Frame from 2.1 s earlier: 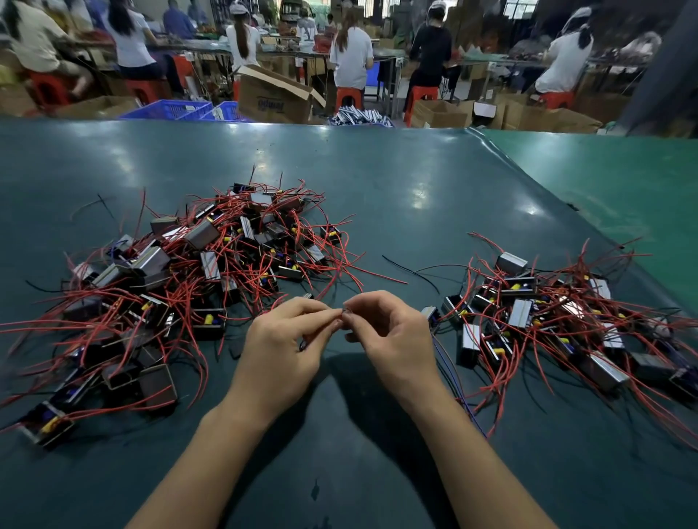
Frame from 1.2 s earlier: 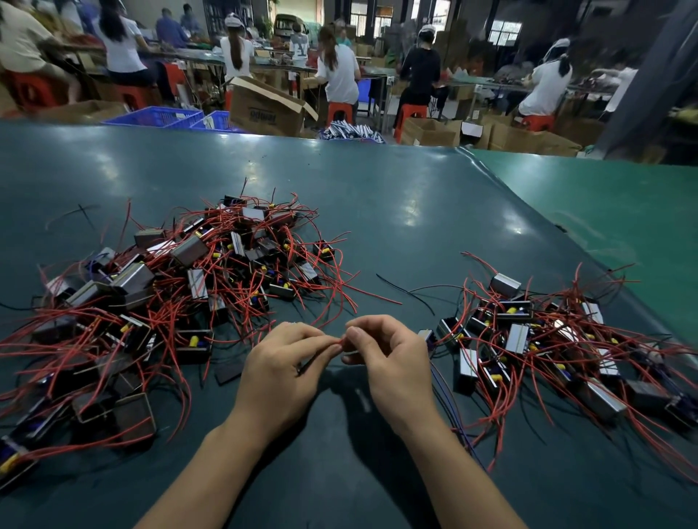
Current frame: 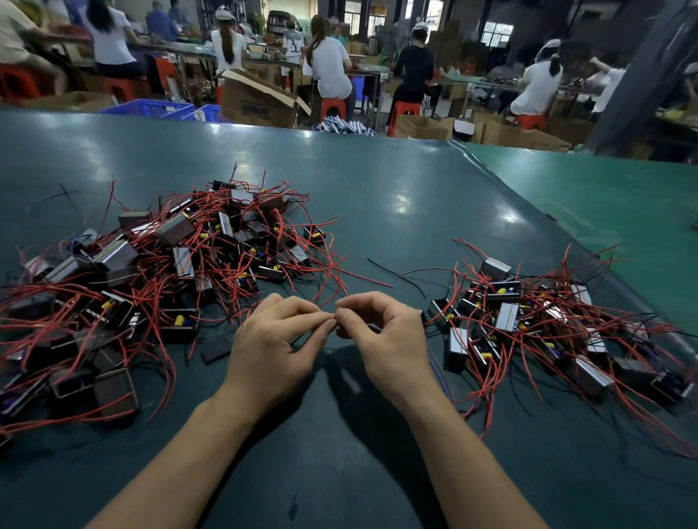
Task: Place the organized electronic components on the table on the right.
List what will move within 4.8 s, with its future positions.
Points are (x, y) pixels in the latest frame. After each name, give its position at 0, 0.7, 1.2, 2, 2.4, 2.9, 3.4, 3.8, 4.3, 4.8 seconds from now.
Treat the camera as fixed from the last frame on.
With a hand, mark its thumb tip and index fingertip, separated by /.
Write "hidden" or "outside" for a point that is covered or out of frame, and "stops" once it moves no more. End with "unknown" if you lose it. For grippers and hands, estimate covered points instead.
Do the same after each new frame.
left hand: (331, 320)/(334, 318) (317, 310)/(317, 307) (321, 310)/(324, 303) (327, 319)/(335, 306) (321, 312)/(329, 303) (318, 317)/(330, 307) (319, 319)/(325, 315) (318, 320)/(324, 318) (322, 323)/(330, 316) (318, 319)/(324, 311)
right hand: (338, 311)/(335, 309) (338, 308)/(339, 300) (330, 307)/(328, 309) (337, 303)/(336, 313) (333, 307)/(331, 312) (334, 306)/(336, 310) (335, 313)/(337, 316) (333, 316)/(327, 320) (339, 312)/(341, 334) (339, 317)/(337, 300)

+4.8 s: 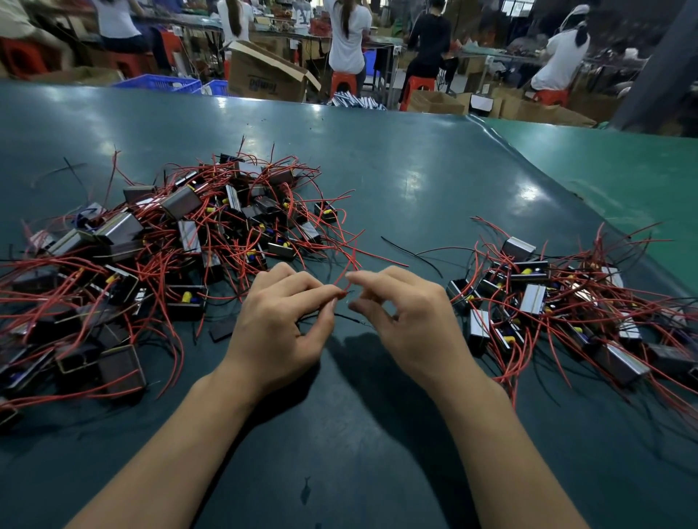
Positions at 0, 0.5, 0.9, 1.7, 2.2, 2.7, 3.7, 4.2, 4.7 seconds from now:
wired module pair with blue leads: (432, 299) (431, 299) (430, 299) (435, 296) (384, 323) (479, 311) (470, 317) stops
black and silver module with red wires: (181, 203) (181, 203) (181, 203) (181, 203) (181, 203) (181, 203) (181, 203) (181, 203) (200, 189)
left hand: (333, 298)/(339, 290) (340, 304)/(348, 294) (328, 297)/(336, 291) (349, 300)/(353, 290) (283, 267)/(292, 255) (259, 277)/(265, 264) (241, 240)/(238, 233) (222, 252)/(212, 219) (186, 206)/(170, 193)
right hand: (355, 296)/(352, 278) (352, 280)/(359, 314) (337, 292)/(350, 303) (368, 291)/(378, 307) (335, 288)/(335, 281) (429, 302)/(429, 272) (360, 294)/(355, 300) (356, 296)/(353, 304) (362, 294)/(356, 302)

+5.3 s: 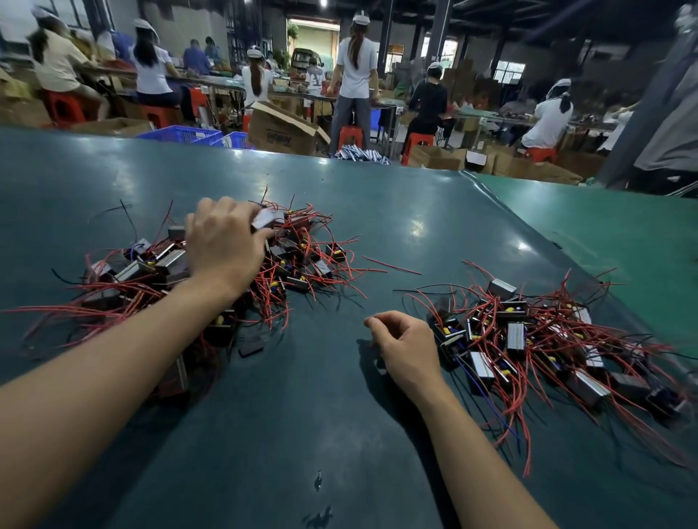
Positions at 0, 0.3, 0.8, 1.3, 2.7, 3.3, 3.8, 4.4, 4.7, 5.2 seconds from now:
black and silver module with red wires: (262, 219) (360, 290) (381, 319) (383, 319) (376, 348) (366, 373) (354, 384) (341, 392) (345, 391) (333, 377)
black and silver module with red wires: hidden hidden hidden hidden (320, 363) (307, 354) (313, 375) (322, 382) (314, 386) (313, 381)
left hand: (268, 226)/(254, 208) (351, 292)/(354, 286) (307, 300)/(305, 275) (315, 295)/(309, 275) (346, 358)/(346, 351) (323, 316)/(322, 312) (324, 318)/(333, 310) (330, 319)/(335, 316) (342, 329)/(345, 327) (341, 324)/(344, 320)
right hand: (369, 320)/(365, 328) (383, 293)/(362, 297) (389, 303)/(386, 305) (387, 305)/(385, 307) (388, 302)/(380, 299) (383, 324)/(383, 320) (351, 319)/(349, 317) (352, 323)/(352, 314) (353, 321)/(356, 313) (351, 321)/(352, 301)

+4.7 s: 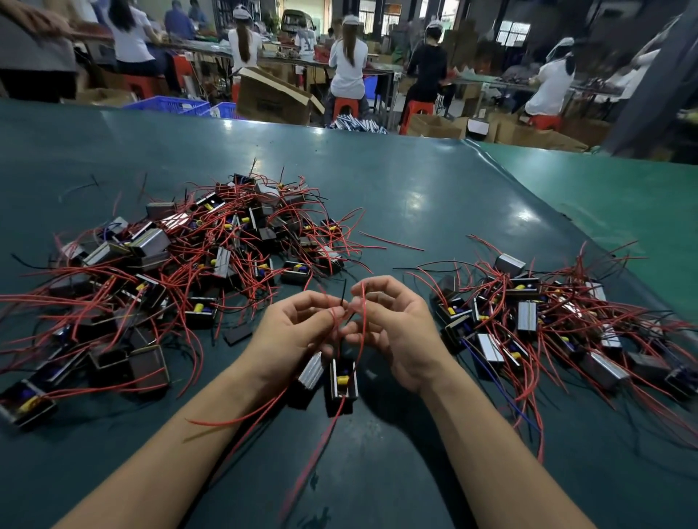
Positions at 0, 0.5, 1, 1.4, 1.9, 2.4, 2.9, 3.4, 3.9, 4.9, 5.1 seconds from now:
black and silver module with red wires: (342, 382) (329, 367) (334, 365) (328, 375) (327, 376) (322, 379) (320, 379) (318, 379) (310, 379) (304, 384) (303, 392)
right hand: (351, 304)/(354, 295) (349, 304)/(349, 282) (361, 302)/(360, 283) (352, 299)/(356, 298) (363, 296)/(366, 298) (359, 299)/(362, 301) (353, 299)/(357, 300) (356, 296)/(362, 301) (350, 305)/(352, 309) (359, 311)/(349, 290) (356, 312)/(350, 305)

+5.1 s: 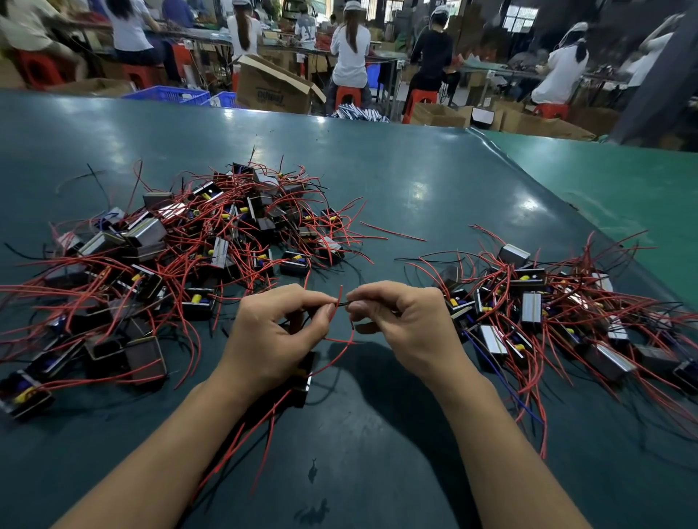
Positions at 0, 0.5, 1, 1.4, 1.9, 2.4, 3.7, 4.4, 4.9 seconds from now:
black and silver module with red wires: (301, 383) (301, 389) (301, 374) (299, 375) (313, 364) (323, 355) (321, 361) (325, 365) (321, 367)
black and silver module with red wires: hidden hidden hidden hidden hidden (296, 356) (298, 358) (303, 363) (299, 370)
left hand: (330, 304)/(336, 303) (335, 311)/(340, 307) (327, 302)/(331, 299) (325, 303)/(329, 302) (321, 291)/(327, 285) (307, 288)/(314, 282) (314, 288)/(320, 265) (327, 292)/(332, 279) (338, 301)/(341, 291)
right hand: (355, 303)/(349, 296) (353, 301)/(357, 318) (351, 306)/(353, 277) (345, 307)/(346, 310) (358, 283)/(347, 303) (365, 293)/(361, 300) (329, 297)/(328, 282) (338, 290)/(339, 280) (345, 292)/(350, 286)

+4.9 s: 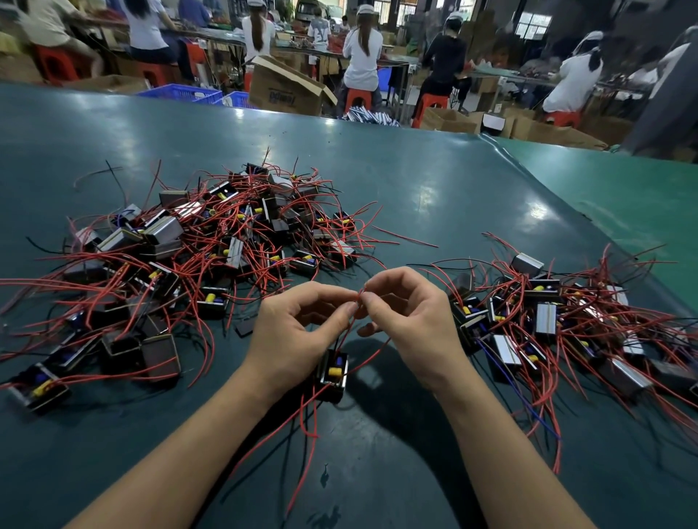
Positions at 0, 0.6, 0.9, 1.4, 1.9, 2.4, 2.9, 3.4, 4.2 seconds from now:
left hand: (353, 306)/(356, 296) (346, 301)/(351, 292) (354, 306)/(359, 298) (357, 299)/(353, 299) (352, 295)/(350, 294) (350, 301)/(351, 300) (353, 305)/(355, 302) (351, 308)/(353, 305) (352, 309)/(352, 310)
right hand: (360, 297)/(366, 291) (367, 292)/(368, 289) (367, 292)/(369, 274) (360, 295)/(366, 267) (366, 291)/(371, 284) (366, 296)/(371, 301) (364, 298)/(365, 297) (356, 298)/(361, 289) (365, 316)/(362, 307)

